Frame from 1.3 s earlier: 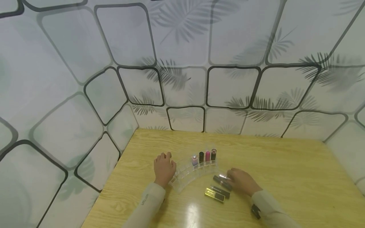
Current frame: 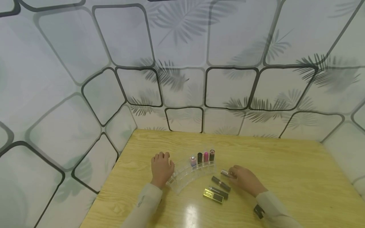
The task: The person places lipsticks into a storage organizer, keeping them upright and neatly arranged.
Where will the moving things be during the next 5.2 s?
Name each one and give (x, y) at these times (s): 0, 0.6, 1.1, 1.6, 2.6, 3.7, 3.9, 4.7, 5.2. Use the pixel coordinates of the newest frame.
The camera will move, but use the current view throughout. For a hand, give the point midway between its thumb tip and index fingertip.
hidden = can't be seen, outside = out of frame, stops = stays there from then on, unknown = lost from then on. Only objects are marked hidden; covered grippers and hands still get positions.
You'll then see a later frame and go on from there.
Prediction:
small rose-gold lipstick: (227, 174) (222, 172) (219, 174) (217, 176) (216, 175) (214, 170) (215, 169) (214, 168) (212, 169)
left hand: (170, 159) (183, 158) (211, 170) (215, 175) (213, 177) (214, 174) (210, 175) (175, 159) (170, 156)
right hand: (229, 176) (224, 175) (221, 177) (219, 178) (218, 176) (214, 168) (215, 167) (214, 168) (211, 169)

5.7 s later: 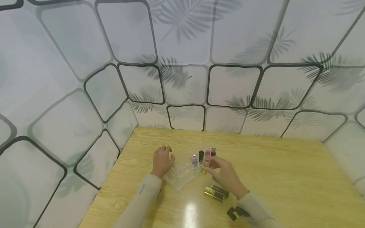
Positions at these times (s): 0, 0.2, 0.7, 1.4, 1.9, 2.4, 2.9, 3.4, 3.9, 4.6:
small rose-gold lipstick: (206, 165) (201, 163) (191, 159) (185, 156) (185, 158) (187, 160) stops
right hand: (204, 164) (200, 163) (189, 160) (185, 158) (185, 161) (187, 161) (188, 157) (199, 159) (220, 178) (221, 180)

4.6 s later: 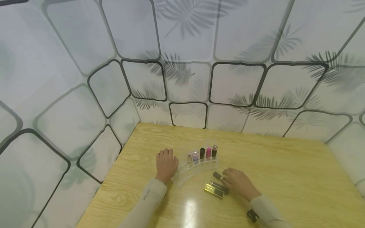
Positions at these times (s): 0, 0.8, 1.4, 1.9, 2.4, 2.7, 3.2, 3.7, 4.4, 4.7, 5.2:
black lipstick with thin metal band: (220, 178) (220, 178) (219, 177) (220, 177) (221, 172) (220, 167) (214, 161) (199, 156) (190, 154) (187, 157) (185, 159)
right hand: (222, 177) (221, 180) (221, 179) (221, 178) (221, 173) (220, 167) (213, 161) (198, 157) (188, 155) (185, 158) (183, 160)

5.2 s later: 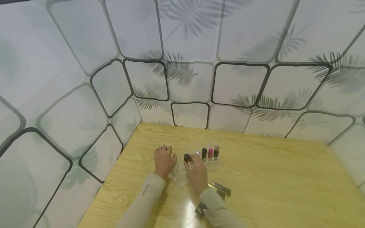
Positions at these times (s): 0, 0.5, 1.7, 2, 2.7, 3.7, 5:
right hand: (185, 160) (185, 161) (185, 164) (185, 164) (186, 165) (204, 191) (222, 185)

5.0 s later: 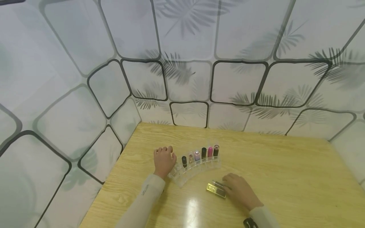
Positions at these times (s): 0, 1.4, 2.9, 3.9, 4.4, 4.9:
dark lipstick with jeweled silver top: (220, 186) (221, 180) (210, 162) (182, 160) (181, 163) (180, 164)
right hand: (221, 185) (222, 182) (209, 163) (182, 162) (179, 164) (179, 165)

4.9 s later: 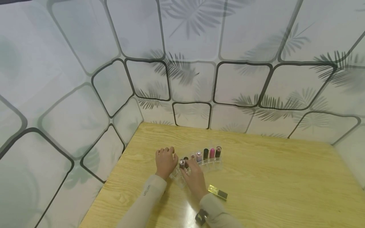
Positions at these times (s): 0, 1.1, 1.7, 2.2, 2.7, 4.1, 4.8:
right hand: (182, 165) (180, 167) (180, 168) (181, 168) (182, 168) (218, 189) (214, 190)

